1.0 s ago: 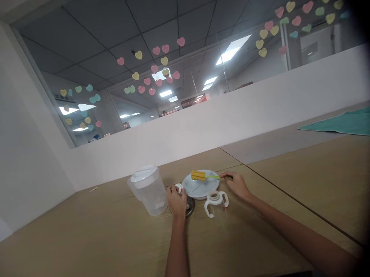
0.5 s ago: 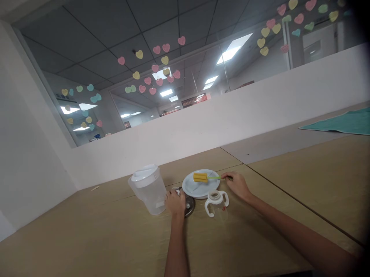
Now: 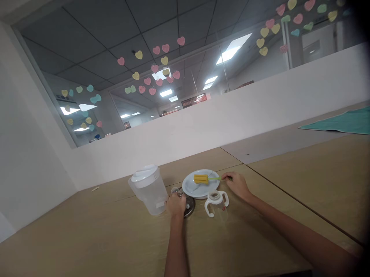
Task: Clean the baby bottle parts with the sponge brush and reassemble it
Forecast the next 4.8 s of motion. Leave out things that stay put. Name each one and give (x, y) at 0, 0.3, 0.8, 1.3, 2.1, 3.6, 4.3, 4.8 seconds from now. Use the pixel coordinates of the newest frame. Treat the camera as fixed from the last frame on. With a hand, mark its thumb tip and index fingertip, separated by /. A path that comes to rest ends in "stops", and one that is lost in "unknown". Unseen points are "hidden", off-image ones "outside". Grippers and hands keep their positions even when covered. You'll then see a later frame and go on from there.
yellow sponge brush with green handle: (211, 179) (211, 179) (211, 178) (211, 178) (212, 176) (207, 175) (209, 181) (218, 166)
clear baby bottle with white handles: (217, 206) (217, 206) (217, 206) (217, 206) (221, 205) (181, 190) (190, 188) (177, 189)
white screw collar ring: (180, 195) hidden hidden hidden (180, 203) stops
left hand: (182, 193)/(181, 197) (179, 193)/(180, 197) (178, 194)/(179, 197) (178, 193)/(179, 194) (228, 206)/(219, 190) (187, 186)/(180, 181) (194, 187)/(199, 181) (183, 186)/(184, 179)
right hand: (228, 178)/(221, 179) (228, 178)/(222, 179) (228, 178)/(222, 179) (228, 178)/(222, 179) (229, 176)/(222, 177) (221, 174)/(221, 165) (220, 176)/(216, 171) (237, 166)/(234, 163)

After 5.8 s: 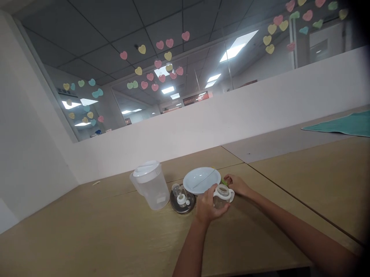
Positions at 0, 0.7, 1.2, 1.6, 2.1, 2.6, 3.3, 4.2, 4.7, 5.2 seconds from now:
clear silicone nipple: hidden hidden hidden hidden hidden (179, 183) (195, 184) stops
thin wire straw brush: (202, 181) (202, 181) (202, 181) (202, 181) (202, 181) (202, 181) hidden hidden (195, 162) (193, 168)
left hand: (227, 204)/(217, 184) (181, 191)/(183, 191) (184, 193)/(185, 191) (186, 193)/(186, 194) (184, 196)/(184, 194) (177, 185)/(176, 185) (197, 181)/(199, 180) (196, 185)/(200, 185) stops
right hand: (228, 186)/(224, 181) (229, 191)/(222, 187) (228, 191)/(222, 187) (228, 191)/(222, 187) (228, 190)/(221, 187) (229, 189)/(222, 185) (213, 169)/(213, 169) (192, 169)/(194, 175) (191, 150)/(195, 167) (186, 159)/(195, 173)

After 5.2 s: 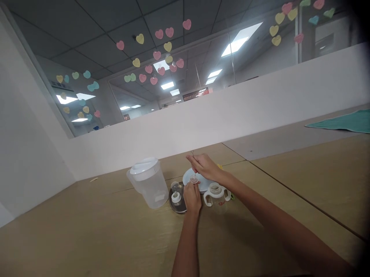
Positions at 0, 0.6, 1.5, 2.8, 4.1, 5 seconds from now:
clear silicone nipple: (195, 182) (196, 181) (197, 180) (198, 179) (194, 181) (196, 159)
thin wire straw brush: (194, 165) (197, 163) (197, 174) (198, 168) hidden hidden
left hand: (195, 182)/(199, 183) (196, 181)/(200, 181) (199, 182)/(202, 182) (198, 181)/(200, 181) (198, 181)/(197, 181) (180, 194)/(179, 188)
right hand: (187, 155)/(196, 171) (190, 154)/(198, 169) (190, 170)/(196, 178) (196, 154)/(201, 165) (196, 180)/(195, 181) (200, 163)/(196, 160)

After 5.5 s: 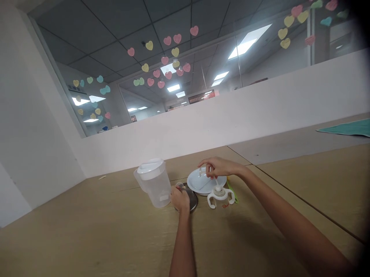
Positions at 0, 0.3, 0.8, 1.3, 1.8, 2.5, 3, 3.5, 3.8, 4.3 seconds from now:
white screw collar ring: hidden (187, 181) (198, 171) (202, 169) (216, 153) (212, 185) (213, 190) stops
clear silicone nipple: (201, 170) (201, 170) (202, 170) (202, 170) (213, 150) (208, 182) hidden hidden hidden hidden
straw with white weight ball: (218, 187) (221, 193) (226, 209) (226, 209) (226, 210) (221, 212) (220, 213) (219, 213) (220, 213) hidden
left hand: (180, 191)/(180, 188) (182, 181)/(179, 178) (198, 172)/(196, 169) (202, 177)/(205, 174) (212, 191)/(205, 181) (217, 200)/(204, 182) (217, 201)/(205, 183) (217, 201)/(208, 189) (217, 202)/(208, 182) (218, 201)/(205, 180)
right hand: (210, 176)/(199, 169) (218, 187)/(209, 181) (198, 174)/(194, 171) (199, 174)/(197, 169) (212, 158)/(214, 155) (211, 192)/(207, 182) (214, 187)/(207, 185) (212, 188)/(215, 188) (211, 184)/(214, 183) (209, 192)/(204, 178)

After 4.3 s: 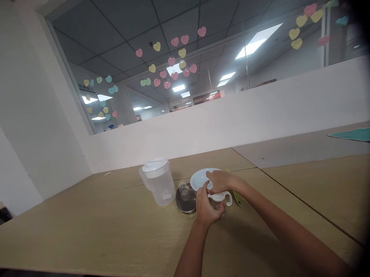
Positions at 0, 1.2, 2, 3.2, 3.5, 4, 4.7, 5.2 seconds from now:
clear dome bottle cap: (183, 188) (183, 187) (210, 188) (213, 188) (214, 187) (213, 186) (218, 187) (223, 183)
left hand: (221, 203)/(209, 181) (186, 194)/(184, 185) (209, 193)/(206, 184) (215, 196)/(212, 183) (216, 197)/(212, 183) (208, 194)/(197, 178) (224, 203)/(212, 183) (227, 206)/(213, 183)
right hand: (212, 193)/(208, 179) (216, 194)/(218, 186) (214, 200)/(213, 189) (213, 197)/(217, 190) (214, 198)/(217, 191) (217, 193)/(218, 179) (219, 194)/(218, 182) (223, 191)/(224, 178)

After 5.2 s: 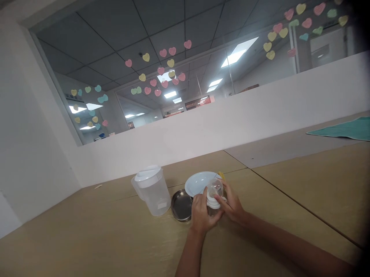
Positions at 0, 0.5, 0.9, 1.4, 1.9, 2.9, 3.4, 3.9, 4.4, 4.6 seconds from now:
white screw collar ring: (213, 202) (211, 197) (210, 197) (209, 197) (210, 197) (210, 196) (212, 195) (210, 192) (216, 179) (222, 171)
clear silicone nipple: (213, 195) (209, 192) (208, 192) (208, 192) (209, 192) (209, 190) (211, 191) (210, 186) (218, 175) (228, 170)
right hand: (216, 195)/(216, 181) (220, 185)/(216, 176) (220, 187)/(214, 174) (215, 184)/(209, 184) (215, 187)/(210, 188) (213, 197)/(206, 181) (212, 196)/(208, 181) (213, 192)/(207, 184) (216, 183)/(216, 175) (222, 175)/(225, 169)

